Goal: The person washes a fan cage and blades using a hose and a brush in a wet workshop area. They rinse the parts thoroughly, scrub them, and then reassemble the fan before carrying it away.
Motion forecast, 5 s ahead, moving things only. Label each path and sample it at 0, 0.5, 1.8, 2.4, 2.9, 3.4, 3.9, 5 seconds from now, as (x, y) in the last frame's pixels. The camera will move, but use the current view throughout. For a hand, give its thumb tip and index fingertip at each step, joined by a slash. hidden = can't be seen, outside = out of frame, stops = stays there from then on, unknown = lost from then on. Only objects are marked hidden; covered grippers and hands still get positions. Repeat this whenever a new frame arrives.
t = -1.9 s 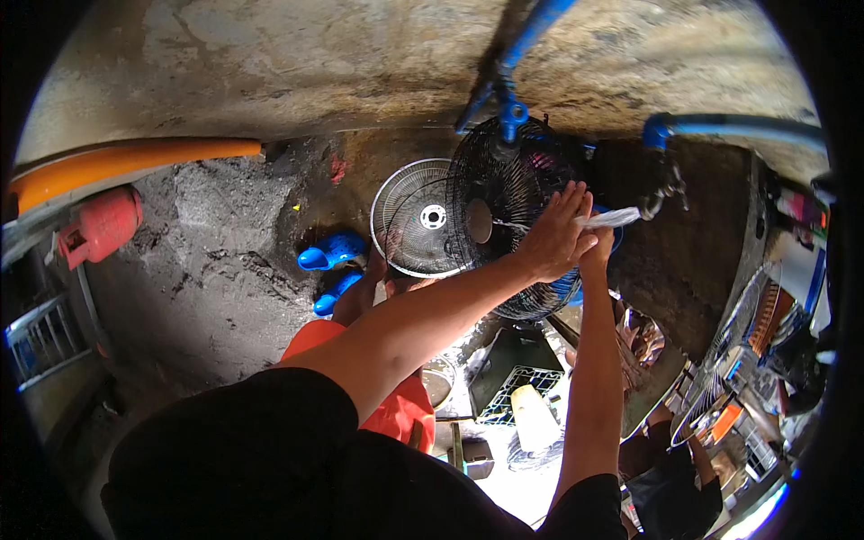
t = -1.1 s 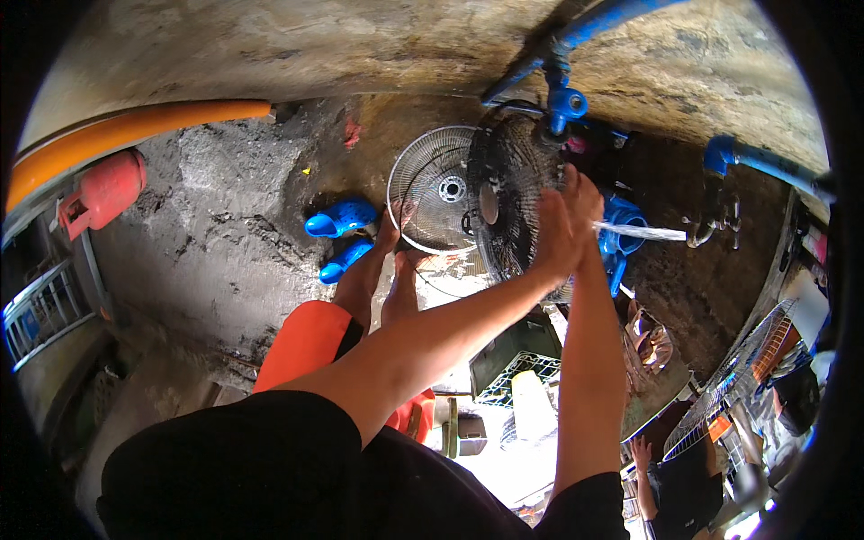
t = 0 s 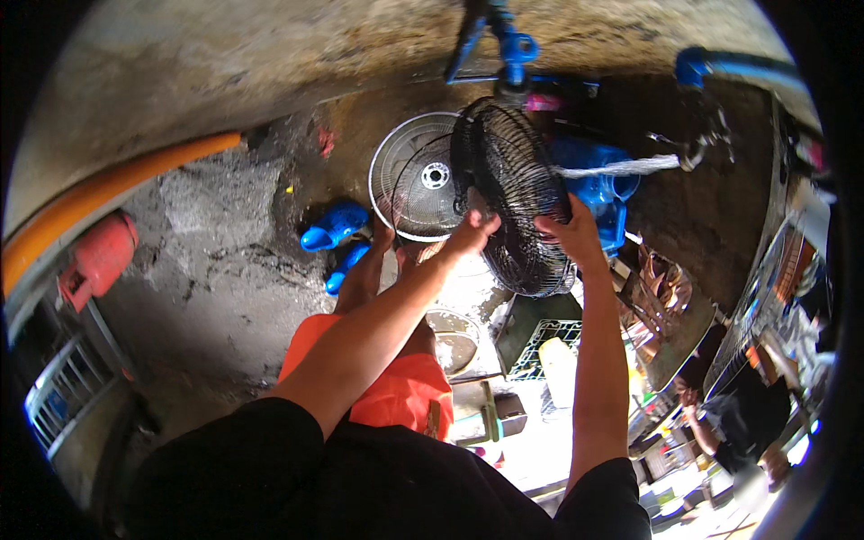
bunch of black fan grilles: (513, 196) (502, 183) (603, 506) (775, 397) (771, 332) hidden hidden (770, 333)
silver fan grille: (432, 177) (432, 177) (432, 177) (432, 177) (432, 177) (432, 177) (411, 163) (303, 175)
thin black wire fan grille: (452, 196) (452, 196) (452, 196) (452, 196) (452, 196) (452, 196) (458, 189) (484, 139)
left hand: (504, 214)/(482, 215) (439, 190)/(439, 189) (555, 505)/(585, 472) (799, 292)/(791, 274) (799, 272)/(791, 189) (434, 197)/(427, 174) (358, 144)/(353, 151) (247, 212)/(248, 184)
right hand: (536, 217)/(544, 202) (460, 240)/(469, 232) (488, 528)/(501, 518) (714, 425)/(717, 419) (716, 383)/(716, 372) (522, 297)/(531, 306) (464, 257)/(465, 251) (529, 165)/(526, 135)

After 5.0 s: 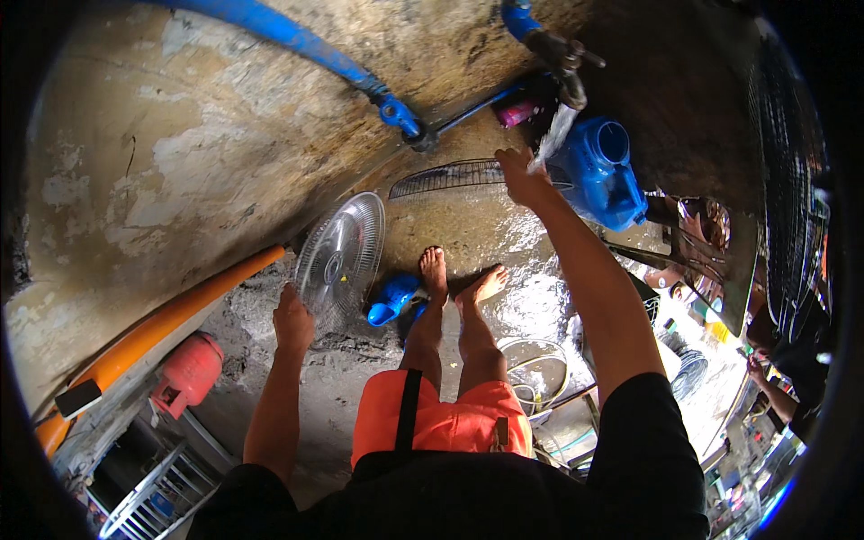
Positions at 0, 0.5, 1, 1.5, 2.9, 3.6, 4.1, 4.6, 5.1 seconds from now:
silver fan grille: (337, 263) (429, 233) (515, 170) (517, 160) (542, 182) hidden hidden (797, 150) (811, 186)
thin black wire fan grille: (466, 175) (554, 215) (572, 356) (544, 384) hidden (826, 255) (825, 271) hidden hidden
left hand: (300, 305)/(293, 284) (395, 232)/(396, 221) (502, 161)/(505, 149) (529, 152)/(534, 138) (565, 114)/(582, 94) unknown
right hand: (515, 179)/(500, 153) (564, 266)/(573, 248) (551, 390)/(557, 383) (527, 416)/(536, 413) (778, 444)/(781, 430) (783, 316)/(765, 313) (780, 363)/(764, 309) (802, 341)/(786, 287) (795, 326)/(779, 289)

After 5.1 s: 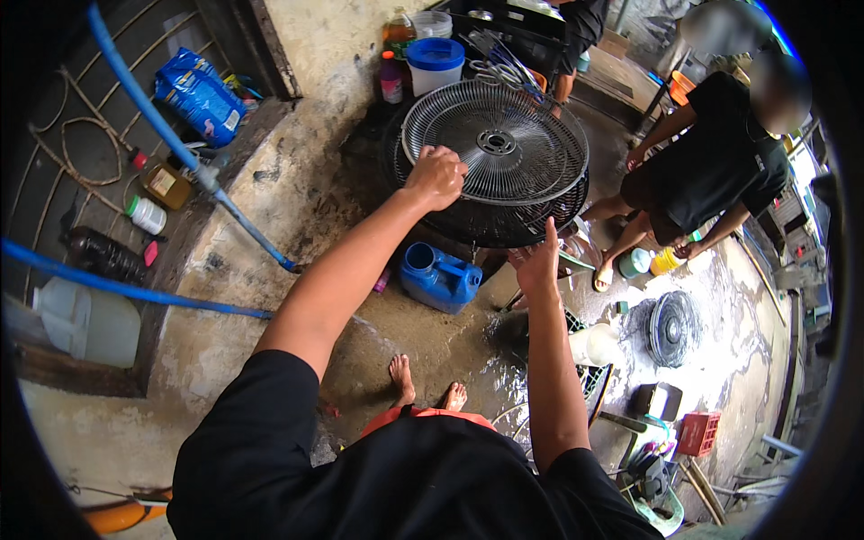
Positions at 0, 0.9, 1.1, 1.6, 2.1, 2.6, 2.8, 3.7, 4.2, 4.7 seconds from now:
left hand: (455, 174)/(459, 172) (306, 403)/(304, 404) (302, 421)/(300, 423) (303, 327)/(303, 325) (348, 293)/(349, 288) (351, 366)/(344, 373) (448, 353)/(445, 358) (663, 319)/(657, 309) (663, 294)/(648, 300) (647, 292)/(642, 300)
right hand: (551, 220)/(531, 220) (530, 314)/(525, 314) (538, 416)/(537, 426) (549, 435)/(544, 445) (600, 445)/(600, 444) (483, 533)/(476, 535) (504, 532)/(499, 534) (656, 493)/(653, 496) (692, 373)/(690, 382) (694, 360)/(681, 358)

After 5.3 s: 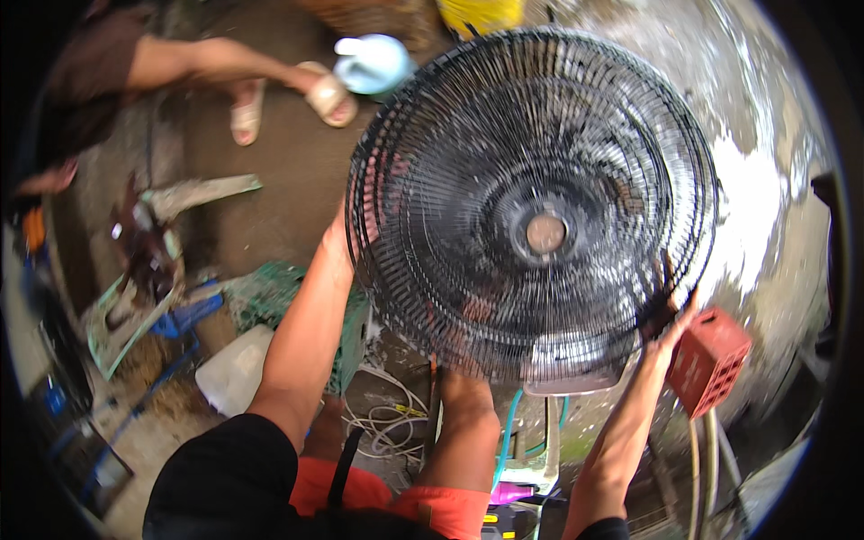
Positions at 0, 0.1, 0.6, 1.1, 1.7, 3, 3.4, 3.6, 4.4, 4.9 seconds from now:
stack of black fan grilles: (533, 209) (498, 233) (109, 428) (176, 468) (186, 447) (209, 370) stops
brass tap on blue pipe: (116, 401) (116, 401) (116, 401) (116, 401) (116, 401) (116, 401) (117, 399) (121, 391) (116, 376) (117, 374)
left hand: (368, 159)/(399, 159) (292, 200)/(326, 189) (119, 439)/(122, 423) (201, 495)/(202, 484) (197, 487)/(201, 479) (180, 418)/(182, 414) (114, 396)/(114, 391) (115, 388)/(117, 386) (111, 375)/(113, 370) (112, 370)/(120, 375)
right hand: (699, 289)/(663, 256) (711, 313)/(668, 272) unknown

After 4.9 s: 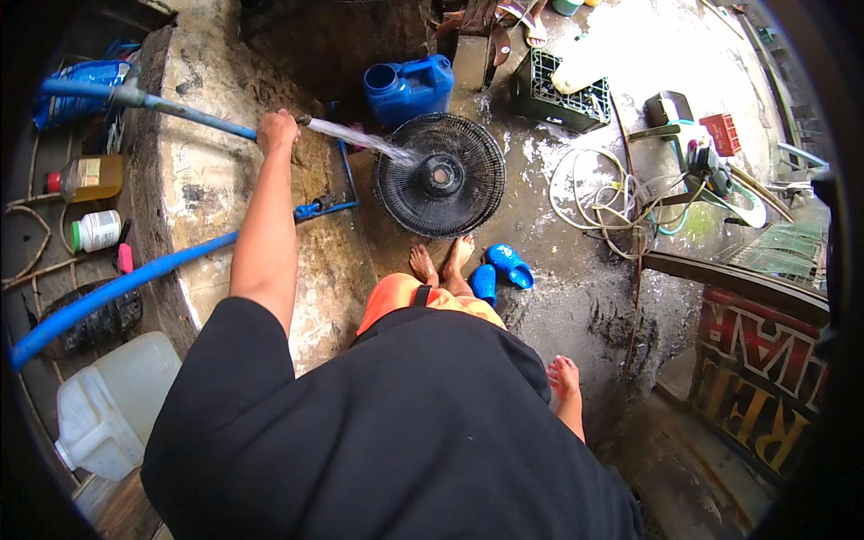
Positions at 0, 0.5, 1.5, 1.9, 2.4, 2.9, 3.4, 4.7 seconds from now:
black fan grille with brown cap: hidden (442, 170) (423, 171) (399, 150) (373, 126) (413, 130) (396, 133) (436, 99)
brass tap on blue pipe: (292, 121) (282, 153) (288, 147) (289, 129) stops
left hand: (284, 110)/(293, 130) (278, 142)/(277, 153) (289, 143)/(287, 146) (343, 164)/(339, 162) (331, 130)/(333, 126) (337, 150)/(344, 142) (314, 145)/(321, 138) (319, 137)/(323, 134)
right hand: (557, 356)/(556, 356) (427, 237)/(435, 232) (373, 183)/(379, 177) (375, 140)/(383, 138) (360, 128)/(367, 123) (455, 114)/(454, 111) (352, 119)/(358, 119) (441, 116)/(443, 120)

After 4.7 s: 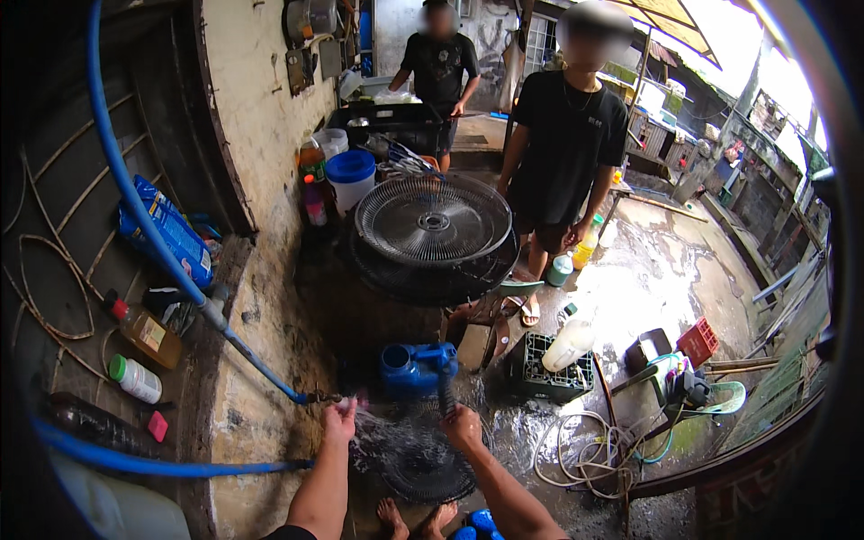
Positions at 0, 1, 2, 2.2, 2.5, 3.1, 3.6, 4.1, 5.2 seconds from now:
silver fan grille: (433, 221) (433, 221) (433, 221) (433, 221) (432, 221) (443, 171) (471, 148) (621, 275) (576, 329)
black fan grille with brown cap: (445, 398) (436, 475) (491, 206) (480, 235) (587, 315) (545, 298) (425, 234) hidden (364, 262)
left hand: (336, 400)/(340, 398) (369, 443)/(375, 453) (356, 478)/(354, 478) (359, 407)/(355, 400) (419, 269)/(421, 254) (405, 159)/(417, 143) (391, 149)/(409, 122) (564, 302)/(570, 299) (428, 489)/(419, 484)
right hand: (448, 414)/(449, 416) (463, 509)/(474, 505) (555, 282)/(576, 264) (586, 310)/(608, 287) (667, 407)/(713, 402) (588, 371)/(604, 362) (459, 288)/(458, 285) (683, 359)/(645, 345) (574, 372)/(576, 366)

